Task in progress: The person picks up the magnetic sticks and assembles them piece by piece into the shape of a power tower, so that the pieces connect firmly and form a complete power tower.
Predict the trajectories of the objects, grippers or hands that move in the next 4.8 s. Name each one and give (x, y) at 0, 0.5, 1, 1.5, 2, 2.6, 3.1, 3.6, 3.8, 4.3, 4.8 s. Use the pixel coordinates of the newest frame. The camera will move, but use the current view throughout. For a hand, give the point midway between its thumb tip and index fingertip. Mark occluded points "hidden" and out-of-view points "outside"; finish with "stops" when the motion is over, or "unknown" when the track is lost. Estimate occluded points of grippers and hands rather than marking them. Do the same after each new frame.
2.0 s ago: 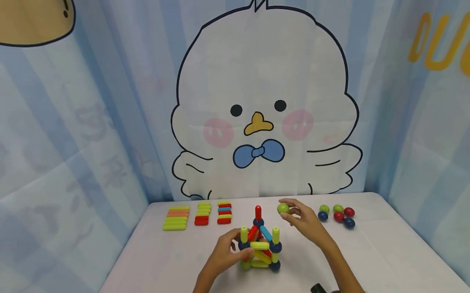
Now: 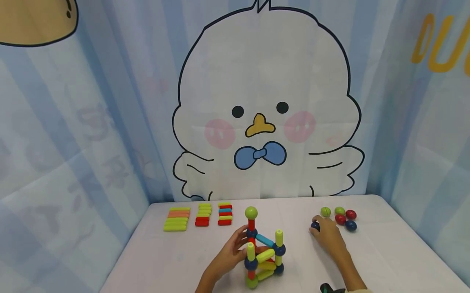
green magnetic ball: (251, 212) (246, 220) (245, 222) (245, 222) (244, 227) (248, 230) stops
dark blue magnetic ball: (316, 225) (290, 219) (279, 226) (279, 226) (268, 210) (263, 207) stops
dark blue magnetic ball: (351, 225) (351, 225) (351, 225) (351, 225) (351, 223) (354, 227) (316, 216) (288, 225) (281, 230) stops
left hand: (252, 232) (251, 237) (251, 239) (253, 241) (256, 240) (261, 239) (262, 240) (261, 241) (261, 240) (257, 244) (199, 230)
right hand: (312, 225) (289, 218) (279, 224) (296, 214) (348, 218) (351, 224) (313, 212) (287, 224) (283, 228) (279, 237) (280, 248)

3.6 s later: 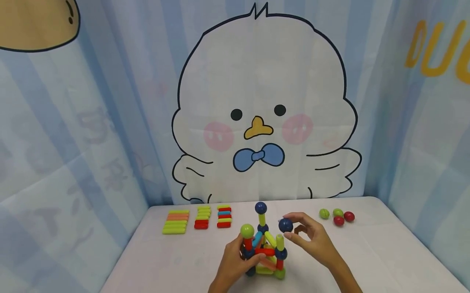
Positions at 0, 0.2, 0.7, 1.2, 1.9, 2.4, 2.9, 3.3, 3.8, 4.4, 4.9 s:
magnetic stick and ball tower: (263, 251) (264, 251) (263, 248) (263, 248) (264, 249) (264, 248) (263, 249) (264, 249) (265, 247) (271, 244) (271, 246)
green magnetic ball: (248, 231) (248, 231) (248, 231) (248, 231) (248, 231) (248, 231) (248, 231) (248, 231) (249, 233) (267, 234) (269, 237)
dark blue magnetic ball: (286, 225) (279, 230) (279, 232) (279, 232) (279, 232) (279, 232) (279, 232) (279, 232) (281, 230) (287, 216) (286, 216)
long lime green stick: (174, 231) (174, 231) (174, 231) (174, 231) (175, 236) (223, 228) (248, 224) (255, 225) (257, 226) stops
left hand: (259, 242) (260, 242) (256, 245) (198, 232) (177, 238) (225, 226) (248, 224) (253, 226) (252, 224) (186, 225) (178, 233)
right hand: (285, 224) (281, 228) (278, 238) (279, 249) (277, 248) (277, 248) (277, 249) (278, 249) (281, 247) (284, 232) (282, 233)

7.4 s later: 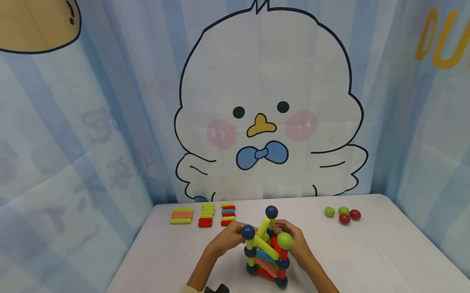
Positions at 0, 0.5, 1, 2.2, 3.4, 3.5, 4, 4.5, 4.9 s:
green magnetic ball: (285, 240) (285, 240) (285, 240) (285, 223) (280, 217) stops
dark blue magnetic ball: (248, 232) (248, 232) (248, 232) (272, 253) (276, 249) stops
dark blue magnetic ball: (272, 212) (272, 212) (272, 212) (251, 223) (249, 224) stops
long lime green stick: (266, 247) (266, 247) (266, 247) (279, 248) hidden hidden hidden hidden hidden
long lime green stick: (262, 228) (262, 228) (262, 229) (258, 244) stops
long lime green stick: (181, 221) (181, 221) (181, 221) (181, 230) (256, 218) (256, 218) (259, 222) (264, 228) (264, 229)
left hand: (256, 232) (255, 232) (216, 227) (184, 230) (255, 222) (256, 223) (258, 226) (259, 231) (258, 230)
right hand: (273, 223) (274, 226) (282, 230) (281, 237) (280, 231) stops

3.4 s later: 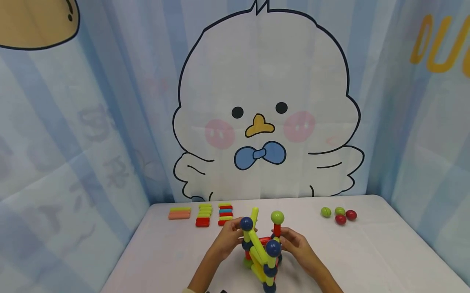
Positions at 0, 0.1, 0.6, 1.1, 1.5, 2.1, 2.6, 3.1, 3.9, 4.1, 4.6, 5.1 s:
dark blue magnetic ball: (273, 248) (274, 249) (274, 249) (274, 249) (274, 249) (275, 253) (262, 245) (260, 244) stops
dark blue magnetic ball: (247, 224) (246, 225) (246, 225) (246, 225) (246, 225) (248, 226) (249, 215) stops
long lime green stick: (258, 246) (258, 247) (258, 247) (258, 247) (258, 247) (259, 248) (254, 234) (254, 232) hidden hidden hidden hidden
long lime green stick: (254, 218) (254, 218) (257, 222) (263, 227) (262, 229) (266, 231) (266, 227) stops
short red stick: (203, 225) (203, 225) (203, 225) (203, 225) (203, 225) (206, 224) (203, 229) (233, 219) (253, 227) stops
left hand: (253, 222) (253, 223) (255, 226) (257, 230) (256, 230) (213, 222) (206, 231) (235, 218) (255, 224) (255, 224) (253, 224) (226, 225)

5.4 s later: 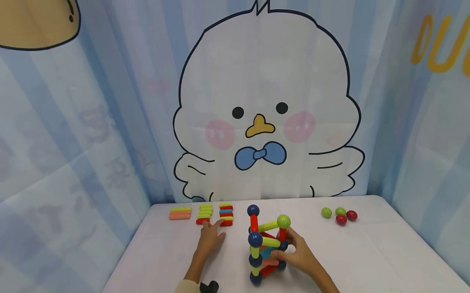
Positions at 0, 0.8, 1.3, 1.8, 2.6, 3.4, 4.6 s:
dark blue magnetic ball: (255, 239) (254, 239) (254, 239) (254, 239) (252, 238) (267, 252) (272, 249)
dark blue magnetic ball: (253, 211) (255, 209) (255, 209) (255, 209) (259, 210) (249, 223) hidden
short red stick: (254, 224) (254, 221) (254, 221) (254, 221) (256, 223) (257, 236) (259, 236)
short red stick: (227, 223) (235, 214) (257, 219) (268, 229) (269, 233) (275, 236) (276, 232)
short lime green stick: (227, 218) (227, 218) (227, 218) (227, 218) (227, 218) (228, 224) (256, 208)
left hand: (226, 226) (238, 216) (259, 220) (272, 225) (250, 215) (228, 225) (258, 207)
right hand: (275, 237) (273, 237) (275, 236) (283, 230) (279, 238) (280, 236) (278, 232)

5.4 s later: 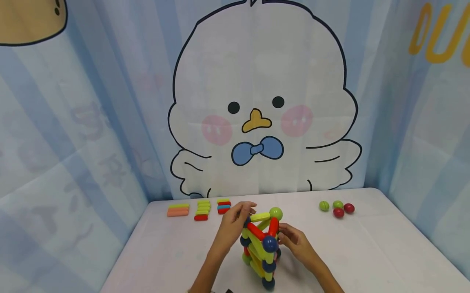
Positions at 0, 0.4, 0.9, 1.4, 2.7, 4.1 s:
short red stick: (201, 217) (201, 217) (201, 219) (210, 225) (246, 207) (250, 201)
short red stick: (222, 212) (222, 212) (222, 212) (222, 212) hidden (233, 210)
left hand: (254, 204) (223, 212) (206, 221) (214, 225) (235, 200) (237, 211)

